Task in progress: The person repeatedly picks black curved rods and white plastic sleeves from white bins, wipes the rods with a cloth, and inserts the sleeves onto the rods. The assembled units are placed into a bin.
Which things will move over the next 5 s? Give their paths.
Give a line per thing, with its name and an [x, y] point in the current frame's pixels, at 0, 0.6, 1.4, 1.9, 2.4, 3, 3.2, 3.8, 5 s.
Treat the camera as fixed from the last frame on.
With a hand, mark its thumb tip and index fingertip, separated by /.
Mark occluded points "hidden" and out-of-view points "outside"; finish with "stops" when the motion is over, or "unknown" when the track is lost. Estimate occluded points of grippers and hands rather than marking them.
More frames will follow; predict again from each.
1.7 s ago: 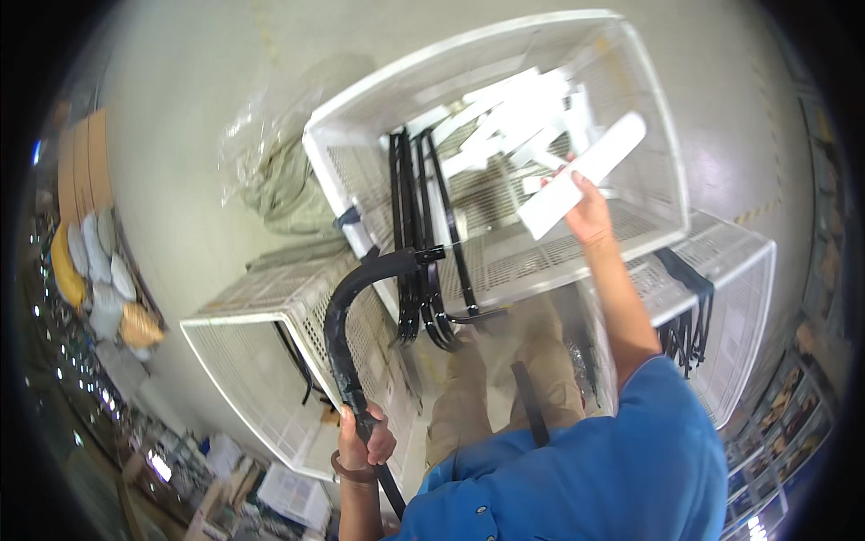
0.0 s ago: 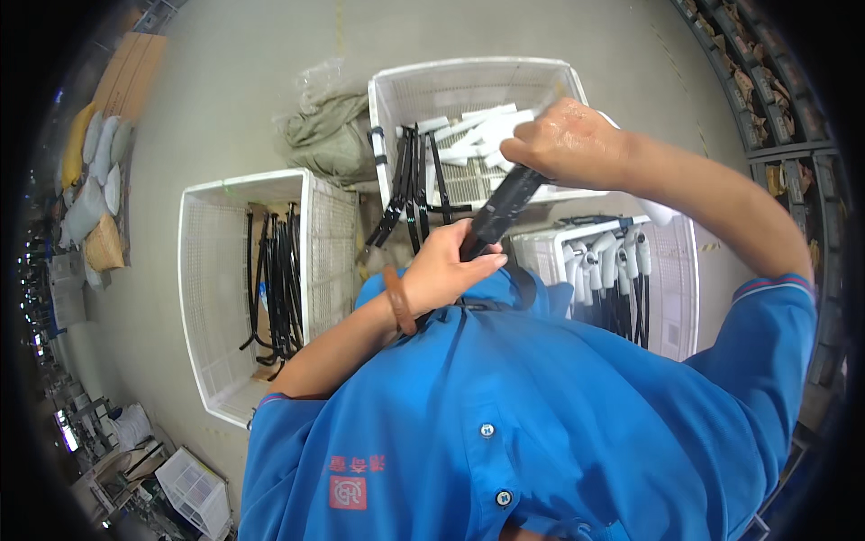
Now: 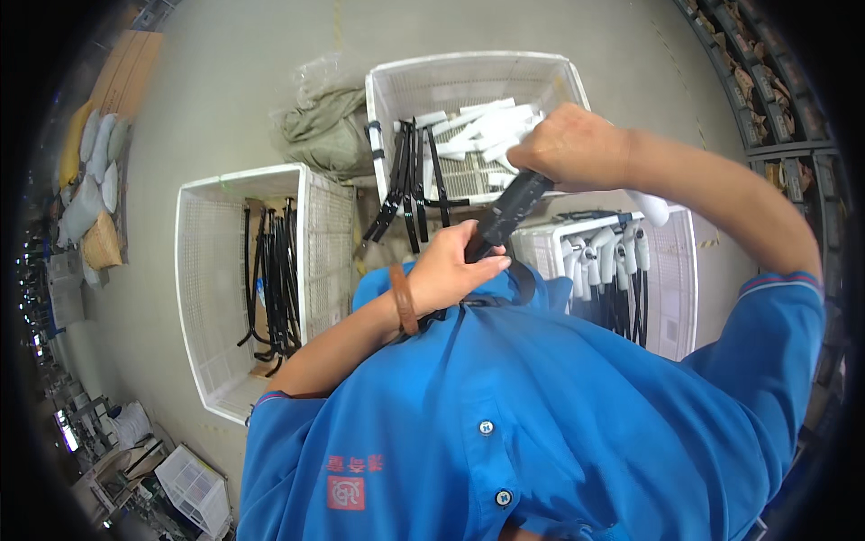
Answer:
black curved rod with foam grip: [487, 233] [416, 196] [420, 232] [658, 225] [632, 338] hidden hidden hidden hidden
white sleeve: [645, 202] [544, 94] [471, 156] [744, 173] [652, 255] hidden hidden hidden hidden
black curved rod: [438, 176] [438, 176] [438, 176] [438, 176] [438, 176] [438, 176] [438, 176] [437, 173] [522, 330]
left hand: [505, 266]/[495, 252] [439, 222]/[432, 231] [466, 236]/[455, 222] [741, 225]/[728, 209] [500, 246]/[495, 250] [381, 288]/[380, 289] [358, 313]/[359, 312] [332, 347]/[334, 349] [537, 354]/[545, 345]
right hand: [546, 180]/[547, 164] [579, 117]/[574, 49] [516, 135]/[463, 107] [643, 280]/[687, 247] [624, 369]/[625, 376] [517, 212]/[516, 207] [443, 221]/[455, 219] [416, 192]/[430, 187] [553, 391]/[570, 389]

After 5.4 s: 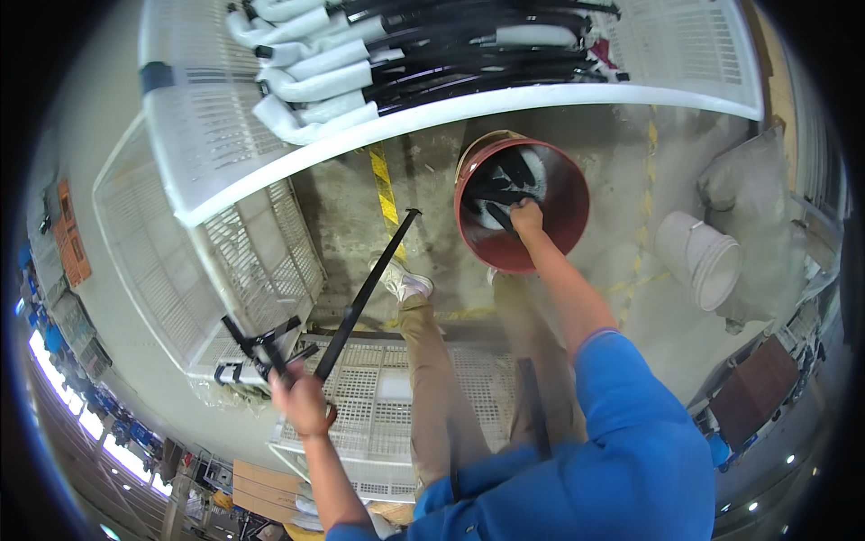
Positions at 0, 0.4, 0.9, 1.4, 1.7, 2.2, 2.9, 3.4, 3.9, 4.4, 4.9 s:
black curved rod: [345, 329] [344, 325] [406, 294] [421, 483] [492, 512] outside outside outside outside outside [289, 501]
black foam grip tube: hidden hidden [561, 200] [767, 413] [751, 506] outside outside hidden hidden outside [185, 469]
left hand: [292, 371]/[292, 365] [267, 407]/[278, 390] [417, 328]/[400, 321] outside outside outside outside outside outside outside [233, 510]/[241, 500]
right hand: [517, 203]/[518, 202] [492, 196]/[496, 195] [581, 226]/[578, 200] [740, 407]/[770, 432] [717, 497]/outside outside outside unknown

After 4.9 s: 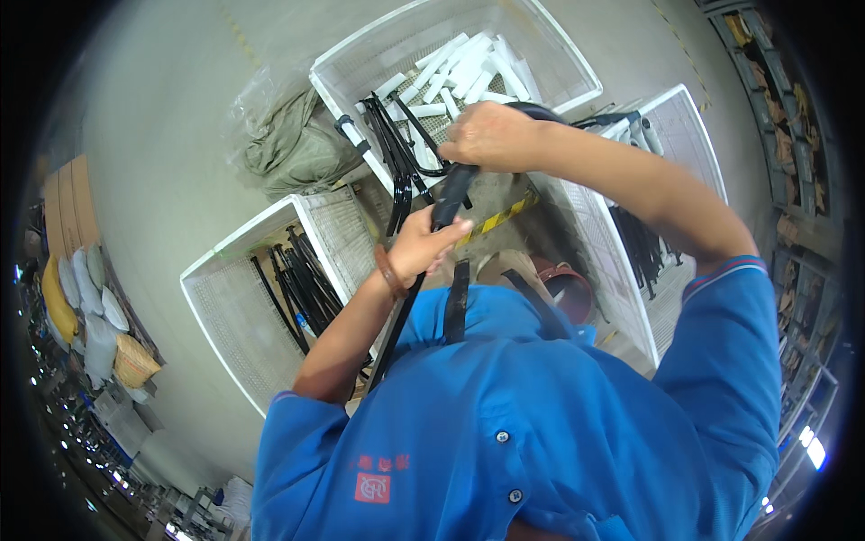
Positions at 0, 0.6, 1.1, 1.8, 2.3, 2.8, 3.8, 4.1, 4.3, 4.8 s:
black curved rod: [422, 270] [399, 325] [421, 343] [370, 248] [386, 220] [359, 248] [390, 136] outside [664, 145] [654, 185]
black foam grip tube: [473, 156] [352, 287] [376, 333] [341, 181] [378, 164] [342, 127] hidden hidden hidden hidden
white sleeve: hidden [451, 108] [459, 111] [457, 86] [423, 76] [433, 28] outside hidden [654, 32] [639, 137]
left hand: [468, 226]/[457, 228] [405, 312]/[403, 319] [431, 333]/[426, 340] [390, 232]/[384, 240] [409, 208]/[396, 211] [401, 235]/[388, 247] [436, 34]/[419, 41] unknown
right hand: [480, 159]/[469, 149] [478, 135]/[471, 132] [465, 128]/[468, 128] [472, 68]/[466, 67] [400, 64]/[387, 80] [504, 49]/outside [515, 133]/[551, 49] [615, 64]/[615, 59] [667, 189]/[670, 195] [654, 191]/[662, 186]

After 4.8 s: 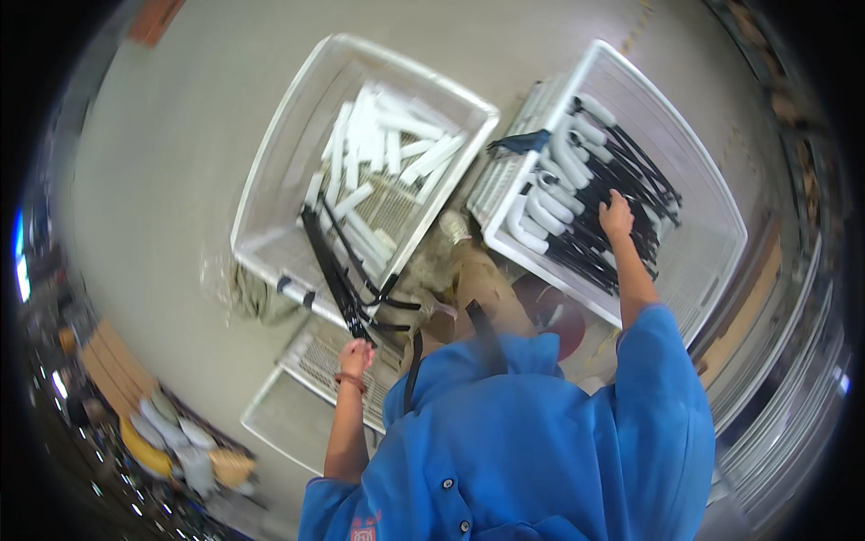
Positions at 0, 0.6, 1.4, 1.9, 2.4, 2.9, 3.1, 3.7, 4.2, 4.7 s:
black curved rod: [349, 250] [356, 258] [440, 439] [487, 355] [447, 326] [441, 323] [453, 328] [555, 373] [585, 408] [598, 399]
black foam grip tube: hidden hidden hidden hidden hidden hidden [560, 319] [627, 399] [636, 416] [651, 405]
left hand: [361, 340]/[363, 340] [424, 372]/[427, 369] [376, 361]/[358, 344] [487, 359]/[491, 350] [434, 337]/[440, 335] [444, 344]/[442, 336] [451, 335]/[451, 334] [562, 401]/[552, 388] [588, 444]/[586, 431] [606, 431]/[596, 421]
right hand: [605, 204]/[614, 191] [376, 289]/[379, 276] [532, 507]/[550, 481] [497, 373]/[496, 364] [545, 315]/[555, 307] [543, 306]/[547, 301] [556, 323]/[564, 317] [633, 409]/[632, 401] [645, 425]/[646, 415] [656, 400]/[652, 397]

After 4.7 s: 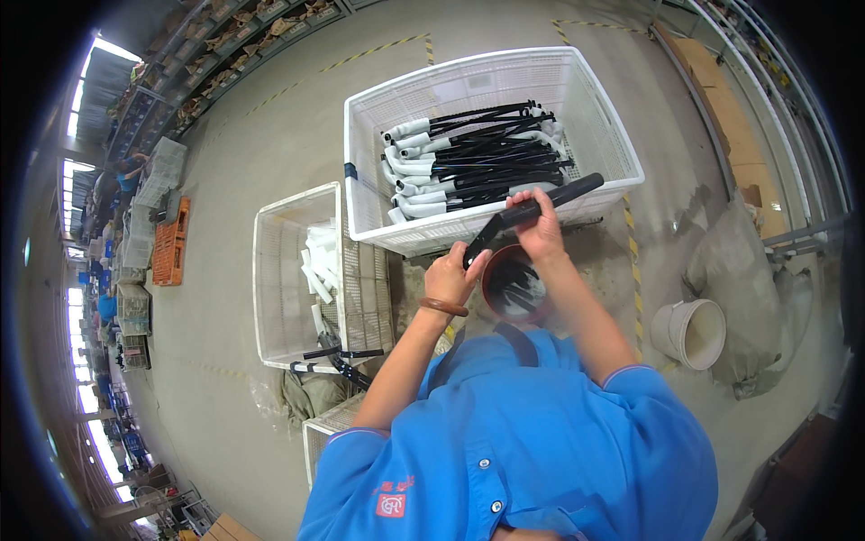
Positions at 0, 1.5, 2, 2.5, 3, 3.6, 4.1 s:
black curved rod: [477, 248] [436, 270] [395, 294] [429, 376] [332, 365] [293, 389] [345, 439]
black foam grip tube: [551, 199] [526, 214] [506, 176] [449, 272] [326, 330] [269, 351] [332, 445]
left hand: [486, 254]/[464, 256] [465, 263]/[452, 249] [403, 350]/[393, 338] [450, 369]/[449, 375] [338, 355]/[340, 355] [293, 378]/[298, 382] [334, 447]/[350, 439]
right hand: [540, 187]/[534, 191] [479, 244]/[476, 230] [475, 206]/[488, 182] [438, 347]/[434, 345] [330, 316]/[323, 311] [260, 320]/[245, 322] [376, 300]/[374, 305]

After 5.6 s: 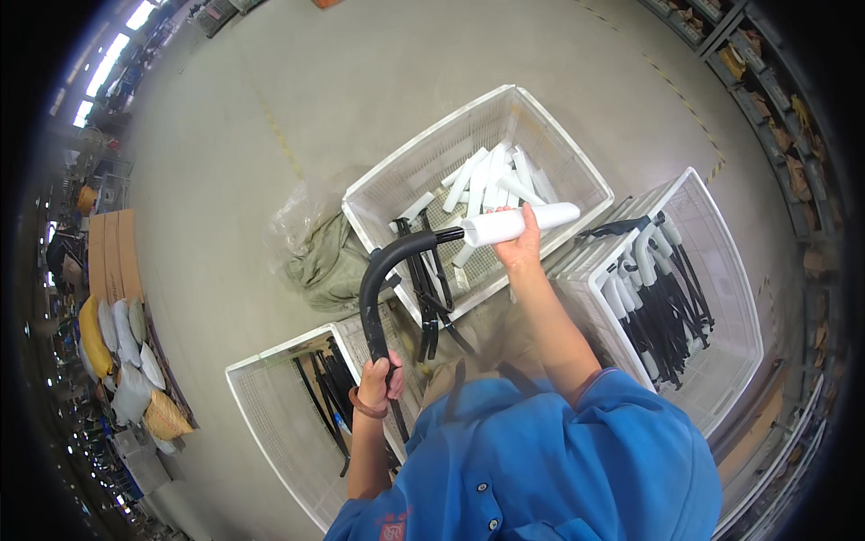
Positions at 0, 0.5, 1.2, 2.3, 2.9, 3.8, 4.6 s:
black curved rod: [381, 365] [364, 364] [468, 398] [656, 268] [644, 356] hidden hidden
black foam grip tube: [372, 277] [348, 279] [474, 386] hidden hidden hidden hidden
white sleeve: [520, 222] [436, 204] [513, 307] [751, 40] [610, 282] hidden hidden
black curved rod: [438, 264] [438, 264] [438, 264] [438, 264] [438, 264] [442, 275] [654, 428]
left hand: [385, 356]/[396, 362] [377, 351]/[384, 356] [504, 401]/[491, 397] [699, 205]/[688, 180] [429, 350]/[426, 352] [425, 449]/[426, 448] [625, 485]/[633, 455]
right hand: [526, 203]/[511, 206] [468, 274]/[478, 231] [534, 290]/[525, 284] [592, 314]/[614, 267] [656, 376]/[665, 360] [433, 316]/[444, 302] [737, 444]/[709, 396]

